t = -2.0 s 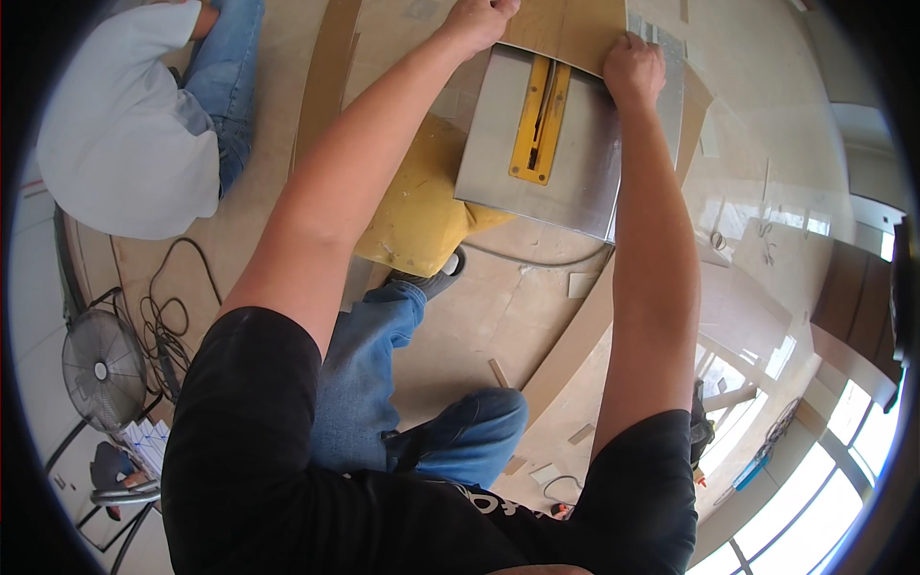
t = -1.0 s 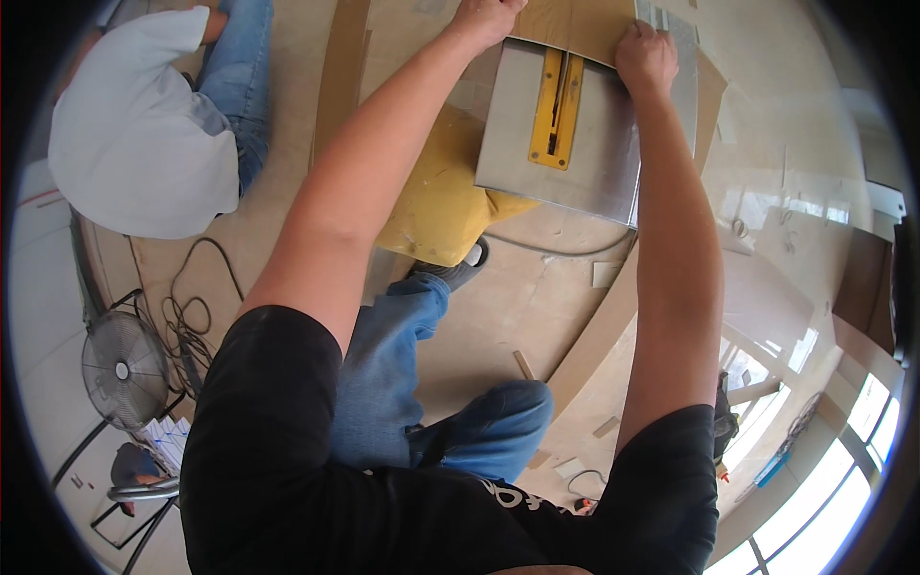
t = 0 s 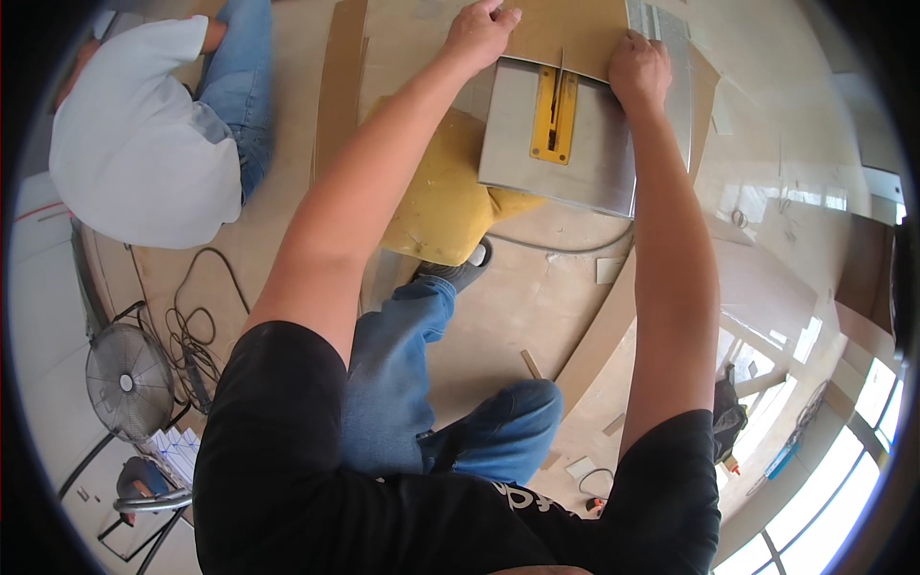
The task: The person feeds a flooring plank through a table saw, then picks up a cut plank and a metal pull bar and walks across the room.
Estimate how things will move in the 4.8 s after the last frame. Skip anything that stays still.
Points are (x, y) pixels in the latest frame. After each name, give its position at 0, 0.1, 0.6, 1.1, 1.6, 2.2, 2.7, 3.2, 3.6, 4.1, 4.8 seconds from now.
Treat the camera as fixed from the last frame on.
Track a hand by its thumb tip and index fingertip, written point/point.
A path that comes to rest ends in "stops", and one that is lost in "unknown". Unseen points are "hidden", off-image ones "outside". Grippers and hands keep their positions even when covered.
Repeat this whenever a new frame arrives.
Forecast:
wood-look flooring plank: (558, 30) (560, 34) (561, 42) (555, 49) (553, 50) (554, 60) (553, 64) (550, 76) (549, 85) (548, 91) (548, 101)
left hand: (518, 11)/outside (518, 14)/(499, 1) (520, 28)/(500, 13) (520, 42)/(499, 22) (522, 24)/(497, 4) (521, 49)/(498, 26) (526, 28)/(498, 6) (524, 46)/(497, 21) (530, 31)/(500, 11) (524, 40)/(495, 19) (525, 45)/(495, 24)
right hand: (627, 40)/(627, 35) (628, 42)/(628, 37) (629, 56)/(631, 49) (626, 69)/(628, 61) (627, 74)/(629, 65) (625, 97)/(629, 86) (624, 108)/(630, 92) (623, 130)/(630, 113) (623, 137)/(630, 118) (624, 151)/(629, 133) (618, 175)/(626, 156)

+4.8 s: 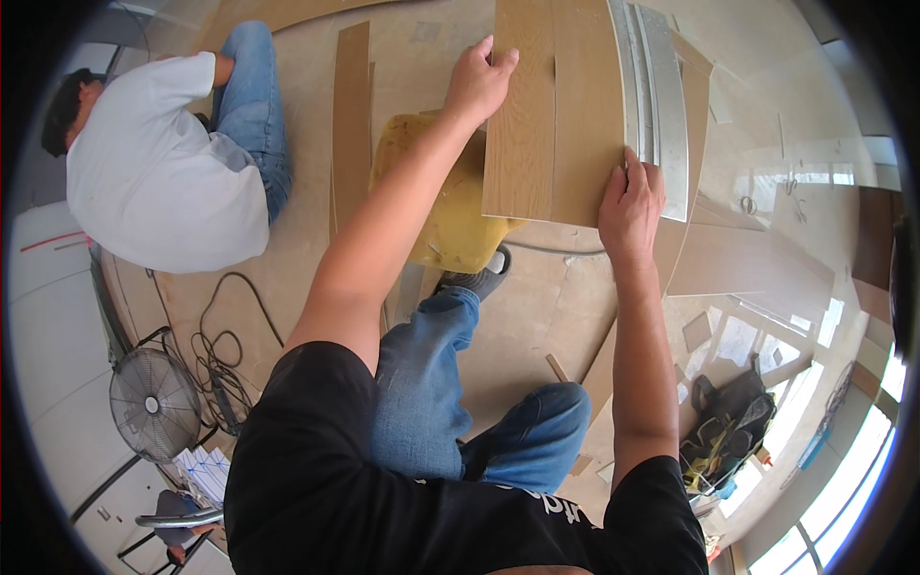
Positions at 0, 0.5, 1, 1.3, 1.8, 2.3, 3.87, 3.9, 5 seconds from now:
wood-look flooring plank: (546, 106) (546, 119) (548, 131) (545, 129) (545, 141) (543, 146) (543, 174) (541, 173) (548, 185)
left hand: (518, 56)/(489, 40) (522, 72)/(489, 53) (523, 90)/(490, 70) (519, 53)/(489, 39) (519, 82)/(487, 59) (518, 59)/(485, 39) (520, 69)/(492, 52) (521, 70)/(493, 53) (521, 65)/(490, 44)
right hand: (619, 169)/(624, 150) (621, 192)/(627, 170) (620, 218)/(630, 194) (617, 219)/(627, 194) (613, 251)/(621, 225) (606, 272)/(618, 247) (590, 360)/(602, 336) (590, 362)/(602, 338) (602, 375)/(632, 356)

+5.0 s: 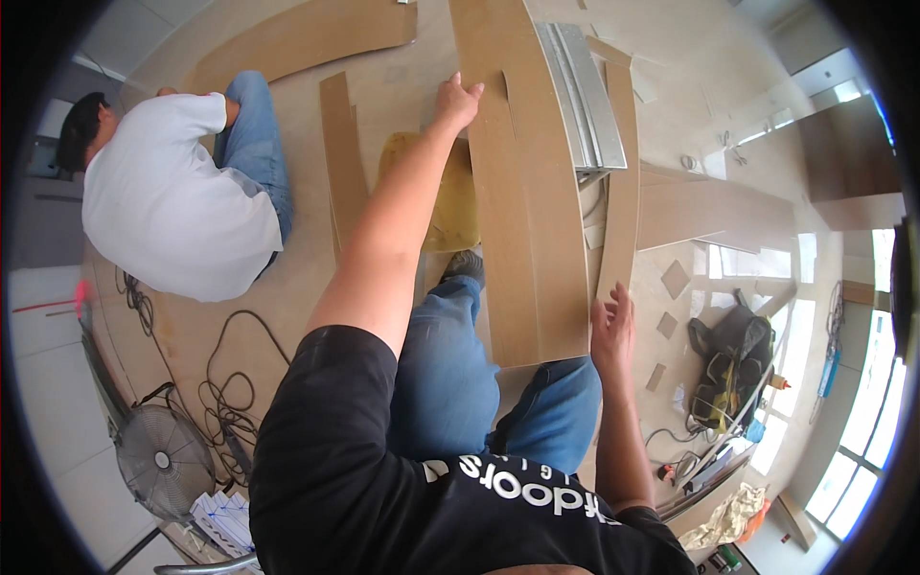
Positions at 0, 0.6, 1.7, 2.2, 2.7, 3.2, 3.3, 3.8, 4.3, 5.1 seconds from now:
wood-look flooring plank: (517, 175) (514, 195) (512, 207) (512, 218) (511, 228) (518, 237) (520, 239) (516, 245) stops
left hand: (481, 85)/(455, 75) (481, 90)/(457, 80) (481, 98)/(457, 87) (479, 98)/(466, 89) (478, 99)/(458, 89) (488, 105)/(479, 96) (492, 104)/(474, 90) (483, 106)/(471, 99) (489, 123)/(459, 105) (490, 142)/(456, 125)
right hand: (599, 304)/(619, 284) (566, 239)/(589, 224) (570, 291)/(589, 272) (567, 315)/(587, 296) (568, 341)/(589, 319) (571, 368)/(593, 348) (573, 373)/(593, 351) (571, 390)/(593, 368) (571, 412)/(591, 389) (567, 271)/(576, 288)

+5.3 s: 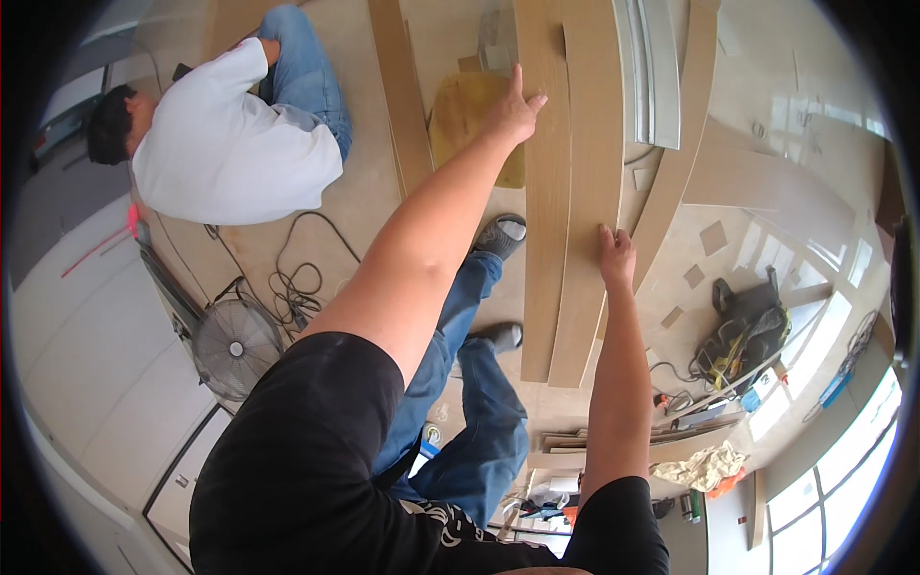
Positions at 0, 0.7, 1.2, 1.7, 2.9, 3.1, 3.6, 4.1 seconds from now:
wood-look flooring plank: (556, 187) (553, 191) (552, 194) (552, 202) (549, 208) (549, 211) (550, 217) (550, 222)
left hand: (545, 98)/(512, 71) (542, 130)/(513, 95) (542, 154)/(514, 120) (542, 175)/(515, 143) (543, 222)/(518, 187) (542, 228)/(518, 193) (540, 245)/(517, 214) (543, 255)/(521, 220)
right hand: (604, 225)/(609, 241) (598, 251)/(605, 268) (595, 273)/(600, 285) (592, 288)/(597, 303) (588, 324)/(593, 339) (587, 328)/(592, 344) (584, 340)/(590, 353) (584, 347)/(588, 358)

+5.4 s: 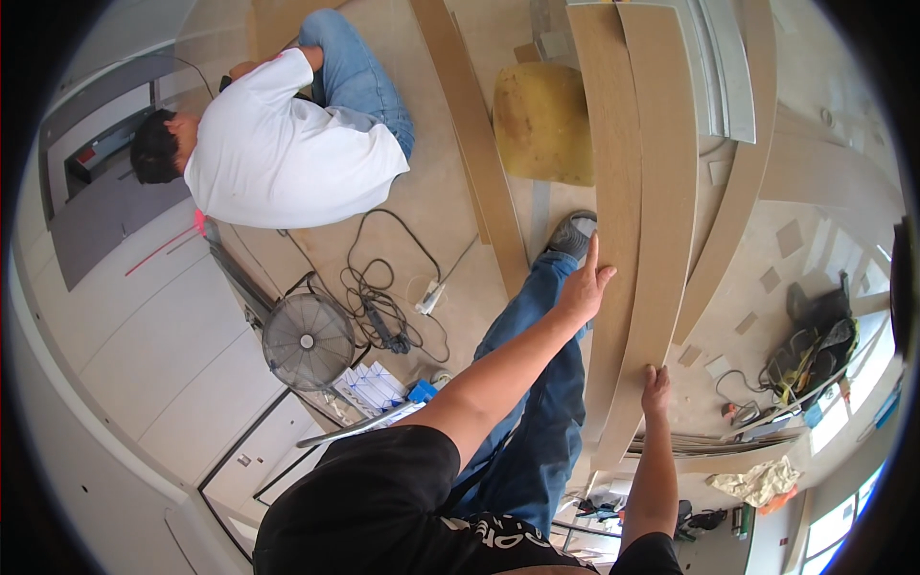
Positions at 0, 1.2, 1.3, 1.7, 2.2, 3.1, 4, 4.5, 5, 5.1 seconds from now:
wood-look flooring plank: (620, 230) (673, 110) (658, 100) (591, 67) (554, 19) (716, 290) (686, 471) (737, 453) (797, 435) (802, 427)
wood-look plank offcut strip: (666, 223) (786, 170) (780, 138) (764, 138) stops
narrow wood-look flooring strip: (805, 401) (805, 401) (805, 401) (805, 401) (805, 401) (785, 416) (708, 536) (744, 505) (800, 455) (805, 447)
left hand: (613, 269)/(590, 233) (670, 267)/(658, 260) (668, 255)/(656, 252) (676, 217)/(660, 227) (674, 196)/(665, 200) (767, 220)/(760, 241) (754, 452)/(739, 457) (773, 433)/(756, 438) (793, 448)/(778, 455) (794, 447)/(779, 454)
right hand: (650, 365)/(652, 372) (801, 233)/(794, 243) (800, 187)/(794, 198) outside outside (751, 408)/(736, 404) (571, 539)/(574, 530) outside/(556, 568) (743, 423)/(733, 417) (741, 417)/(734, 412)

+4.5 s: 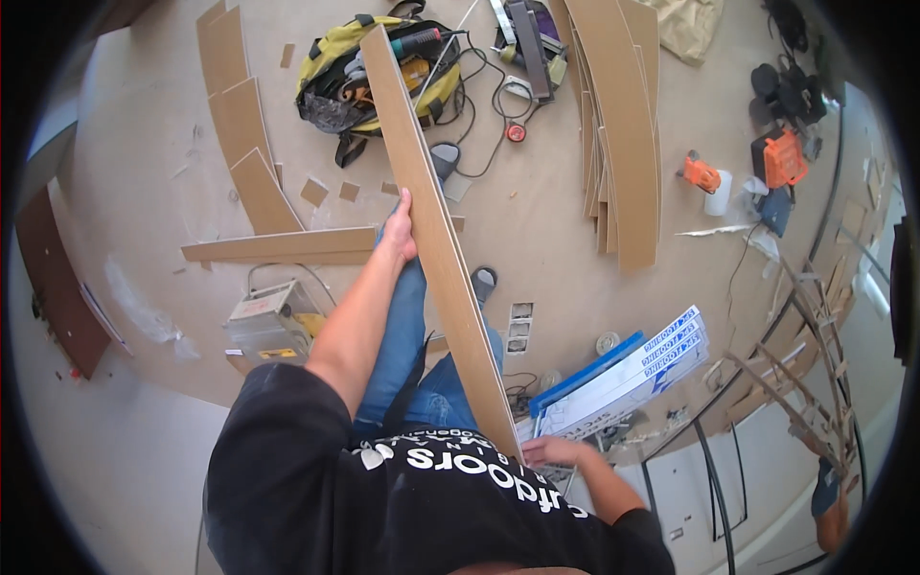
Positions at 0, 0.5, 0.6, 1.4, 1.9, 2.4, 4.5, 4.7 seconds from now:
wood-look flooring plank: (436, 244) (395, 145) (391, 133) (385, 217) (518, 424) hidden hidden hidden
narrow wood-look flooring strip: (451, 247) (407, 59) (400, 38) (397, 216) (386, 76) hidden hidden hidden
dark metal pull bar: (529, 47) (537, 48) (535, 45) (639, 378) (666, 536) outside hidden hidden
left hand: (405, 194)/(433, 200) (389, 170)/(418, 175) (388, 167)/(417, 173) (328, 124)/(371, 121) outside/(550, 336) unknown
right hand: (524, 457)/(514, 455) (545, 94)/(546, 109) (547, 92)/(545, 104) (557, 440)/(543, 407) (620, 525)/(617, 517) outside unknown

